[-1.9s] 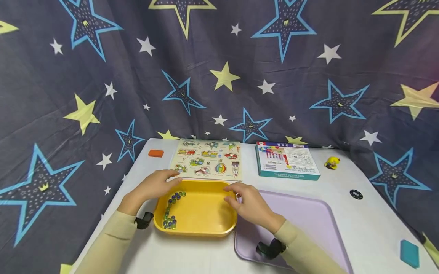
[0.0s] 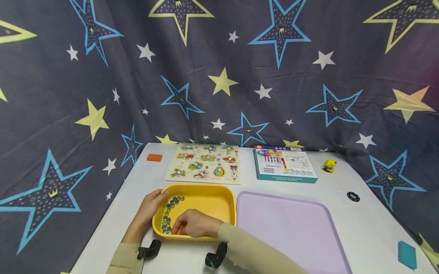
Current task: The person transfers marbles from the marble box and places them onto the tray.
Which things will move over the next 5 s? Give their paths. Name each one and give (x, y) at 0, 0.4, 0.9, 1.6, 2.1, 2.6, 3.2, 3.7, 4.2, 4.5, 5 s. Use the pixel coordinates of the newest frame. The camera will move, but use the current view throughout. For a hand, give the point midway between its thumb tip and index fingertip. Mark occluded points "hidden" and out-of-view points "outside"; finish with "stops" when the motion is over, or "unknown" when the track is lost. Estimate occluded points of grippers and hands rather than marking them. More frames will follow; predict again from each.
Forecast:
green glass marble: (174, 231) (185, 209) (235, 184) (241, 196) (239, 196) (240, 196) (241, 197) (247, 203) (255, 212) stops
right hand: (182, 236) (191, 212) (240, 186) (246, 198) (244, 198) (245, 199) (246, 199) (230, 188) (191, 219) (184, 225) (184, 235)

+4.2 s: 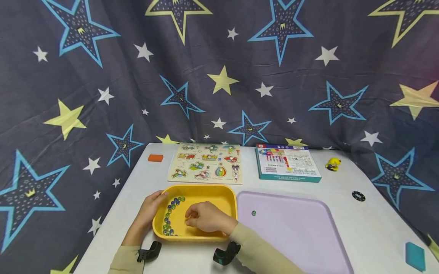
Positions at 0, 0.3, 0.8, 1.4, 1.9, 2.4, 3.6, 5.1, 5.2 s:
green glass marble: hidden hidden (173, 237) (181, 228) (214, 206) (251, 188) (246, 200) (341, 260) (341, 260)
right hand: (192, 223) (186, 228) (185, 238) (189, 224) (219, 204) (254, 189) (251, 202) (199, 220) (192, 225)

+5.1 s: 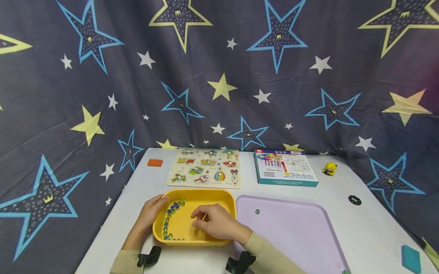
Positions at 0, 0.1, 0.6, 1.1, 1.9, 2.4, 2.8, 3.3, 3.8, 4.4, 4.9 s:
blue glass marble: hidden hidden hidden (176, 238) (200, 215) (243, 193) (251, 200) (247, 204) (247, 204) (254, 211) (268, 222)
right hand: (198, 222) (192, 228) (183, 238) (186, 242) (204, 218) (248, 196) (257, 204) (253, 206) (253, 207) (240, 195) (198, 219)

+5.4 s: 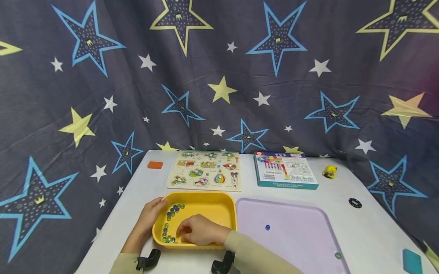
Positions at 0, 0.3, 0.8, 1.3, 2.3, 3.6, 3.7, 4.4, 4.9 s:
blue glass marble: hidden hidden (178, 241) (180, 238) (245, 195) (245, 205) (248, 208) (278, 249) (278, 249)
right hand: (185, 240) (184, 243) (184, 246) (186, 240) (249, 198) (250, 206) (250, 204) (212, 214) (194, 234)

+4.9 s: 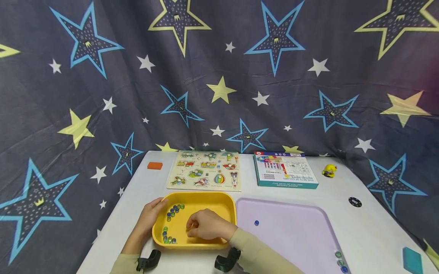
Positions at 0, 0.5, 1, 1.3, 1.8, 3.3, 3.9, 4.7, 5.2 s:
blue glass marble: hidden hidden hidden hidden (179, 241) (248, 194) (242, 203) (244, 204) hidden
right hand: (194, 234) (190, 243) (187, 243) (185, 244) (185, 245) (253, 195) (248, 206) (248, 207) (249, 200)

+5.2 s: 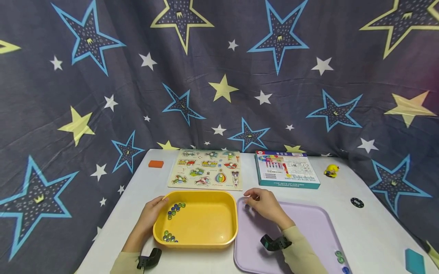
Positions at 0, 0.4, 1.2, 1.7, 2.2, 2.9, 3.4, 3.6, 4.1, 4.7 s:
blue glass marble: hidden hidden hidden hidden (175, 239) (198, 213) (236, 197) (245, 201) (247, 207) (247, 209)
right hand: (251, 200) (226, 205) (186, 239) (182, 243) (184, 245) (203, 218) (241, 200) (249, 203) (253, 209) (252, 211)

